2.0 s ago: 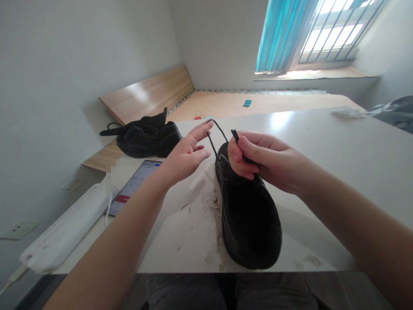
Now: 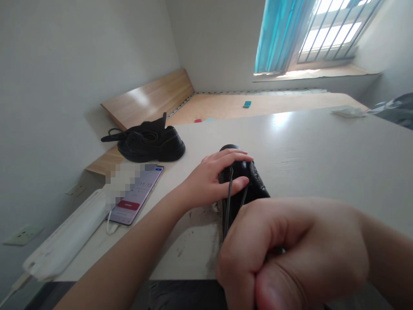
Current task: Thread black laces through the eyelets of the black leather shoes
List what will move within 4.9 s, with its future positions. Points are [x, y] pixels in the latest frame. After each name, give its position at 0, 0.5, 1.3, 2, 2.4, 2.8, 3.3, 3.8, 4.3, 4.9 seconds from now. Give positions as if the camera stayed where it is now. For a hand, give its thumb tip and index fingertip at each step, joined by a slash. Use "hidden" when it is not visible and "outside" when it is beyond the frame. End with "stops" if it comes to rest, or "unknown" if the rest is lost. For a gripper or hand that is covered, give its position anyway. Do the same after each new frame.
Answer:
black leather shoe: [246, 191] [251, 217] [249, 210] stops
black shoelace: [230, 195] [268, 164] [243, 144] [244, 144] [240, 152] [240, 156] [230, 160] [239, 158] stops
left hand: [247, 183]/[255, 163] [244, 176]/[243, 161] [206, 134]/[209, 151] [195, 127]/[197, 145] [184, 117]/[190, 134] [153, 116]/[145, 127] [180, 131]/[178, 130] [225, 160]/[214, 173] [221, 159]/[207, 171] [224, 161]/[209, 172]

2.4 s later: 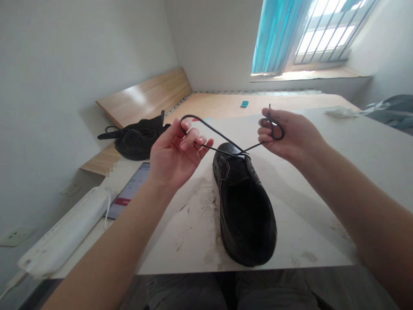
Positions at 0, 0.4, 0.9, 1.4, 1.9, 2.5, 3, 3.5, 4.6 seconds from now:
black shoelace: [237, 149] [237, 153] [227, 156] [236, 155] stops
left hand: [183, 114]/[188, 130] [151, 113]/[143, 124] [178, 128]/[176, 127] [223, 157]/[211, 170] [219, 155]/[205, 167] [222, 157]/[207, 169] [221, 160]/[210, 173] [213, 166]/[203, 172] [219, 164]/[212, 175]
right hand: [262, 114]/[266, 113] [290, 95]/[295, 92] [250, 135]/[253, 149] [245, 155]/[270, 160] [244, 156]/[269, 162] [244, 156]/[256, 165] [244, 160]/[256, 169] [242, 160]/[257, 166] [240, 158]/[260, 163]

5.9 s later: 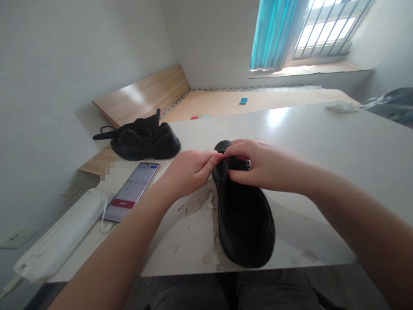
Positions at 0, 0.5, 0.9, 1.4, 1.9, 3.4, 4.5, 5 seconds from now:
black shoelace: [223, 159] [215, 165] [214, 163] [270, 136] [279, 138] [248, 154] [248, 157] [257, 162]
left hand: [222, 157]/[211, 174] [218, 171]/[212, 175] [217, 169]/[214, 174] [221, 159]/[215, 161] [220, 155]/[223, 154] [223, 166]/[242, 173] [238, 175]/[249, 166] [241, 177]/[248, 166]
right hand: [232, 171]/[231, 170] [224, 169]/[221, 164] [224, 164]/[223, 167] [397, 19]/[359, 45] outside/[394, 55] [250, 157]/[265, 164] [250, 163]/[268, 173] [239, 158]/[252, 161]

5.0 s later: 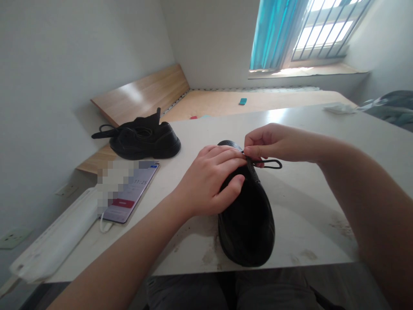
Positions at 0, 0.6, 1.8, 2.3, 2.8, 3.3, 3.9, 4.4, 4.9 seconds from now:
black shoelace: [258, 162] [238, 157] [236, 157] [236, 155] [236, 154] [264, 148] [258, 150] [259, 149] [253, 131]
left hand: [242, 176]/[249, 166] [235, 168]/[240, 173] [220, 131]/[230, 143] [239, 164]/[227, 131] [244, 176]/[224, 113] [220, 162]/[244, 142] [210, 146]/[242, 153] [236, 190]/[241, 150] [240, 171]/[233, 159]
right hand: [240, 157]/[253, 161] [236, 160]/[240, 167] [231, 130]/[237, 139] [205, 165]/[224, 167] [210, 158]/[211, 162] [290, 73]/[291, 86] [268, 118]/[268, 135] [276, 107]/[277, 122] [265, 92]/[274, 106]

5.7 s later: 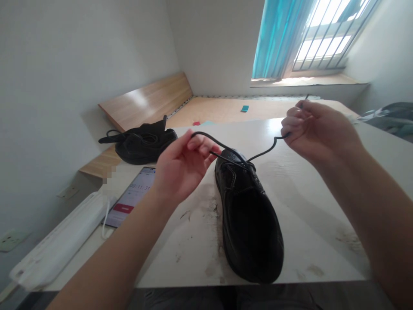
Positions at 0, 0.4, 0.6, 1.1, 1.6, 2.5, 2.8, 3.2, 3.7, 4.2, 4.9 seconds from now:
black shoelace: [245, 160] [230, 164] [232, 165] [240, 167] [240, 166] [239, 168] [240, 167] [238, 166] [238, 168] [233, 171] [225, 168]
left hand: [193, 128]/[190, 154] [168, 108]/[169, 146] [215, 140]/[206, 160] [218, 171]/[199, 178] [220, 172]/[209, 183] [235, 177]/[226, 173] [225, 177]/[227, 180] [222, 179]/[222, 185] [225, 181]/[226, 182] [237, 169]/[238, 172] [229, 148]/[222, 154]
right hand: [293, 105]/[309, 105] [268, 173]/[285, 174] [261, 180]/[276, 180] [260, 182]/[278, 182] [261, 182]/[279, 182] [250, 174]/[245, 173] [249, 188]/[249, 184] [257, 184]/[249, 187] [264, 186]/[253, 185] [248, 174]/[247, 181] [218, 149]/[227, 150]

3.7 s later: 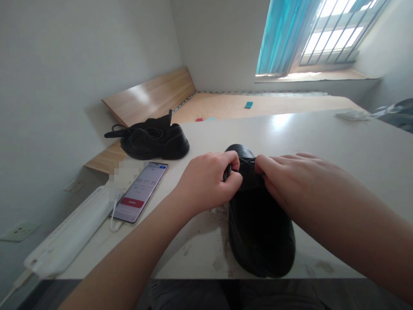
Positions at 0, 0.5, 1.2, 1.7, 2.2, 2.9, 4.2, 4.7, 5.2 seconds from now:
black shoelace: [247, 162] [243, 165] [235, 161] [237, 158] [263, 147] [238, 161] [260, 157] [264, 155] [249, 154]
left hand: [233, 175]/[234, 176] [247, 163]/[247, 166] [240, 140]/[232, 147] [242, 139]/[237, 146] unknown
right hand: [273, 181]/[262, 180] [259, 167]/[258, 175] [229, 141]/[238, 143] [231, 135]/[232, 140] [252, 114]/[253, 149] [268, 162]/[258, 168] [248, 115]/[255, 150] [254, 121]/[258, 143] [246, 136]/[246, 146]

